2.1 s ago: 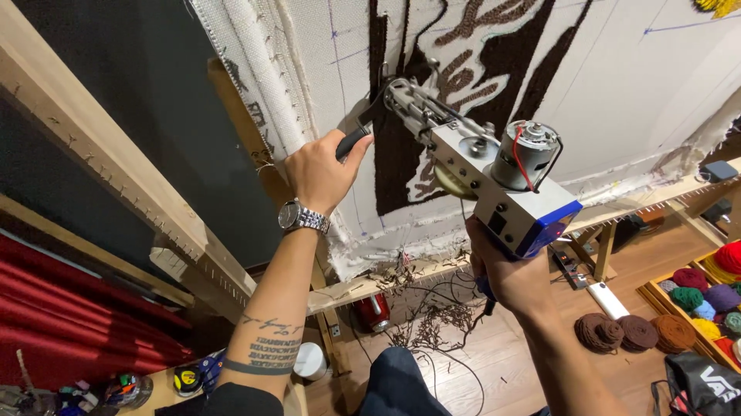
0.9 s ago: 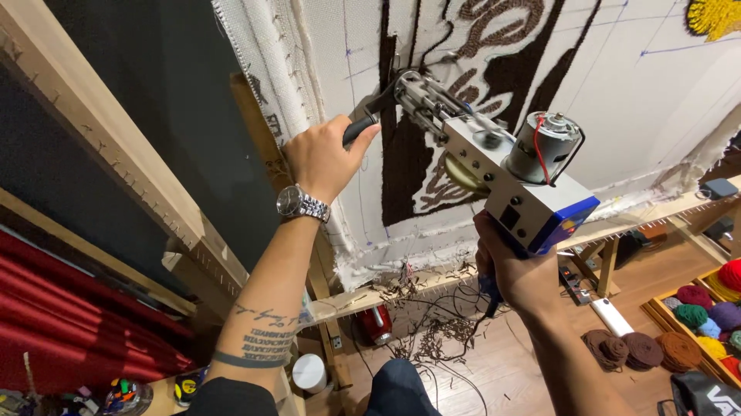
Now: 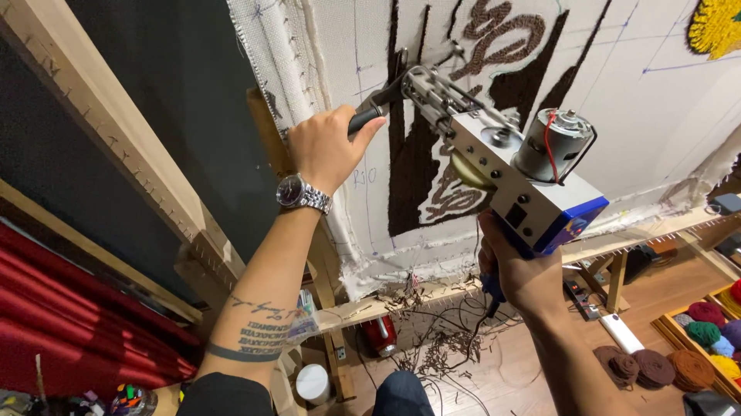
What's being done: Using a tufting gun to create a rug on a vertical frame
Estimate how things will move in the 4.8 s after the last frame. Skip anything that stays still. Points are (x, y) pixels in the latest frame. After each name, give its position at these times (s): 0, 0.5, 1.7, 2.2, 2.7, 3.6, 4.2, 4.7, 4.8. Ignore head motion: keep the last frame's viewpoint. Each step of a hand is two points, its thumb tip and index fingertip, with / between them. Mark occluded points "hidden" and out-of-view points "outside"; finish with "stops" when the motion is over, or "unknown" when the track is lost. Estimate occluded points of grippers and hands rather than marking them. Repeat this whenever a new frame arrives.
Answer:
silver and blue tufting gun: (504, 165) (506, 154) (581, 196) (561, 217) (516, 226) (506, 234) (493, 231) (468, 217) (476, 215)
left hand: (384, 120)/(351, 134) (385, 110)/(350, 122) (503, 164)/(498, 150) (489, 215)/(484, 201) (469, 232)/(456, 248) (460, 243)/(455, 235) (459, 243)/(452, 226) (415, 214)/(407, 212) (402, 206)/(387, 203)
right hand: (481, 218)/(485, 243) (484, 210)/(486, 238) (573, 269)/(566, 266) (563, 288)/(560, 265) (526, 293)/(531, 298) (512, 302)/(520, 316) (501, 298)/(510, 306) (467, 270)/(481, 260) (474, 271)/(482, 286)

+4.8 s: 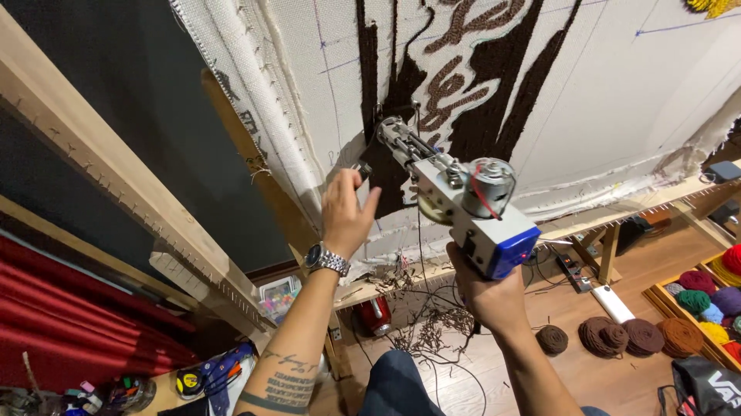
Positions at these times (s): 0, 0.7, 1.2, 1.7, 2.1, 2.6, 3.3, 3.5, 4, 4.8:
silver and blue tufting gun: (454, 196) (453, 189) (455, 181) (457, 175) (460, 173) (467, 178) (473, 158) (473, 157) (476, 151) (480, 142)
left hand: (380, 189)/(364, 186) (360, 164)/(344, 163) (358, 155)/(341, 154) (357, 148)/(340, 147) (358, 145)/(339, 144) (364, 151)/(345, 152) (363, 140)/(345, 141) (364, 139)/(344, 141) (362, 132)/(342, 133) (362, 119)/(338, 119)
right hand: (450, 256)/(458, 272) (441, 241)/(447, 273) (440, 235)/(446, 270) (442, 232)/(450, 261) (446, 231)/(453, 262) (448, 241)/(451, 258) (464, 221)/(471, 247) (464, 219)/(472, 253) (470, 215)/(479, 247) (469, 208)/(475, 241)

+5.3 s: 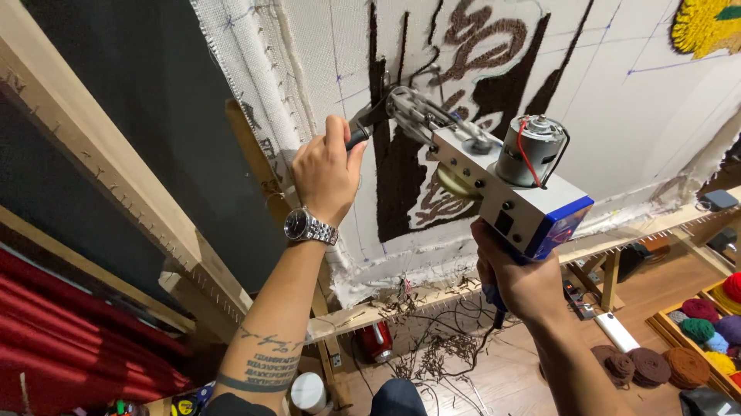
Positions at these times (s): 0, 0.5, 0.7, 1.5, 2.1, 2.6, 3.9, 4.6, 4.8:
silver and blue tufting gun: (484, 169) (486, 163) (489, 161) (499, 146) (536, 189) (559, 221) (484, 227) (481, 217) (476, 220)
left hand: (368, 142)/(347, 141) (365, 131)/(345, 129) (364, 127)/(344, 124) (364, 113)/(353, 117) (468, 176)/(462, 172) (476, 215)/(470, 222) (440, 237)/(437, 230) (387, 213)/(368, 198) (385, 208)/(374, 213)
right hand: (476, 232)/(483, 259) (476, 226)/(485, 251) (477, 221)/(486, 250) (491, 218)/(495, 239) (542, 268)/(549, 290) (557, 306)/(560, 303) (486, 298)/(495, 315) (468, 267)/(465, 279) (472, 276)/(480, 296)

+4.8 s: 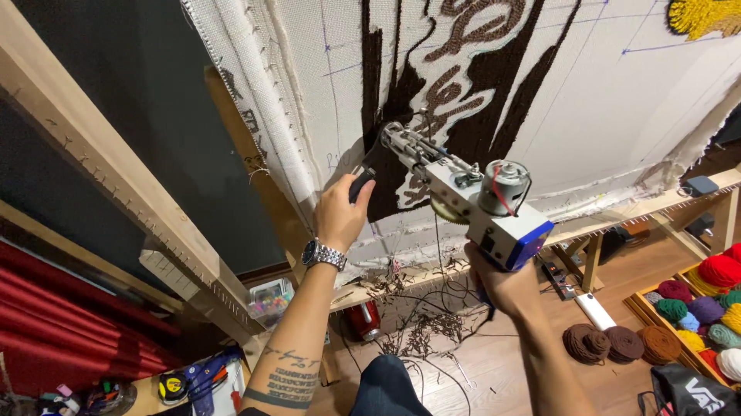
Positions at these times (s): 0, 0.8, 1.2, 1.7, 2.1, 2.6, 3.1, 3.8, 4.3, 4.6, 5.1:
silver and blue tufting gun: (468, 196) (478, 193) (478, 197) (499, 218) (514, 230) (507, 229) (496, 223) (485, 209) (478, 203) (455, 195) (466, 181)
left hand: (376, 183)/(364, 189) (446, 206)/(431, 193) (441, 200)/(433, 197) (450, 208)/(440, 208) (417, 226)/(402, 214) (458, 222)/(456, 220) (454, 223)/(440, 207) (450, 214)/(435, 197) (447, 212)/(428, 205) (418, 195)/(402, 200) (386, 179)/(376, 177)
right hand: (462, 252)/(469, 272) (470, 243)/(481, 254) (470, 248)/(476, 251) (503, 271)/(510, 282) (521, 286)/(515, 283) (512, 284)/(513, 287) (502, 279)/(506, 290) (480, 264)/(494, 273) (470, 259)/(480, 263) (451, 260)/(461, 256) (484, 246)/(481, 236)

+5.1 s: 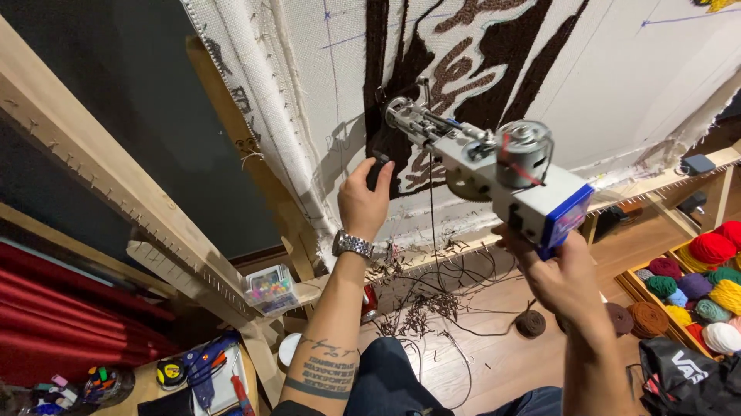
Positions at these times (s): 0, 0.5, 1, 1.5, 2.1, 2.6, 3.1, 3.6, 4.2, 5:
silver and blue tufting gun: (484, 169) (476, 180) (475, 179) (480, 181) (476, 180) (476, 177) (476, 172) (481, 167) (488, 158) (495, 144)
left hand: (395, 166)/(383, 164) (381, 161)/(370, 159) (376, 155)/(363, 151) (372, 160)/(361, 151) (365, 146)/(352, 133) (366, 146)/(351, 133) (365, 137)/(350, 122) (366, 131)/(350, 115) (369, 123)/(353, 109) (369, 110)/(351, 92)
right hand: (504, 240)/(500, 229) (470, 240)/(471, 239) (467, 239)/(467, 255) (473, 238)/(468, 233) (466, 237)/(471, 267) (468, 235)/(470, 261) (467, 227)/(470, 257) (472, 223)/(473, 248) (481, 223)/(481, 235) (487, 215)/(482, 222)

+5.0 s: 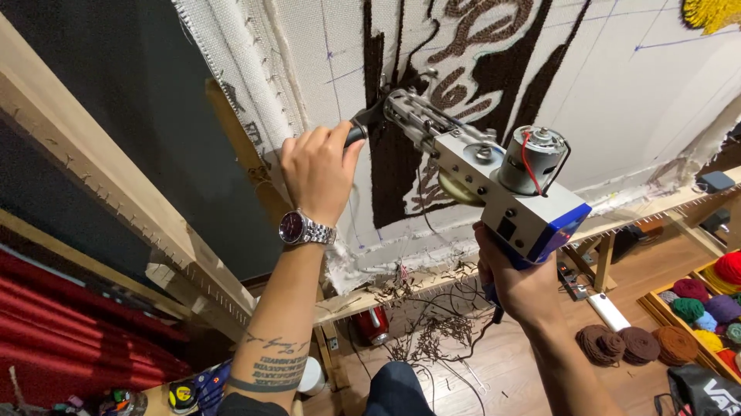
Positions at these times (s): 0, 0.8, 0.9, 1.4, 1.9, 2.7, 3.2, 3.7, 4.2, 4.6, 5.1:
silver and blue tufting gun: (484, 172) (486, 162) (486, 162) (485, 155) (485, 145) (488, 132) (525, 160) (565, 193) (593, 205) (639, 226) (606, 251)
left hand: (365, 142)/(349, 126) (360, 126)/(345, 108) (359, 126)/(344, 108) (355, 114)/(341, 95) (352, 101)/(338, 80) (352, 84)/(335, 62) (457, 194)/(426, 162) (495, 176)/(475, 161) (523, 189)/(508, 179) (547, 211)/(536, 213) (494, 233)/(481, 239)
right hand: (479, 240)/(475, 246) (480, 227)/(474, 238) (479, 229)/(475, 237) (474, 225)/(470, 233) (470, 220)/(469, 228) (475, 210)/(474, 225) (509, 237)/(509, 225) (555, 276)/(544, 245) (577, 282)/(569, 261) (618, 314)/(611, 306) (590, 330)/(596, 328)

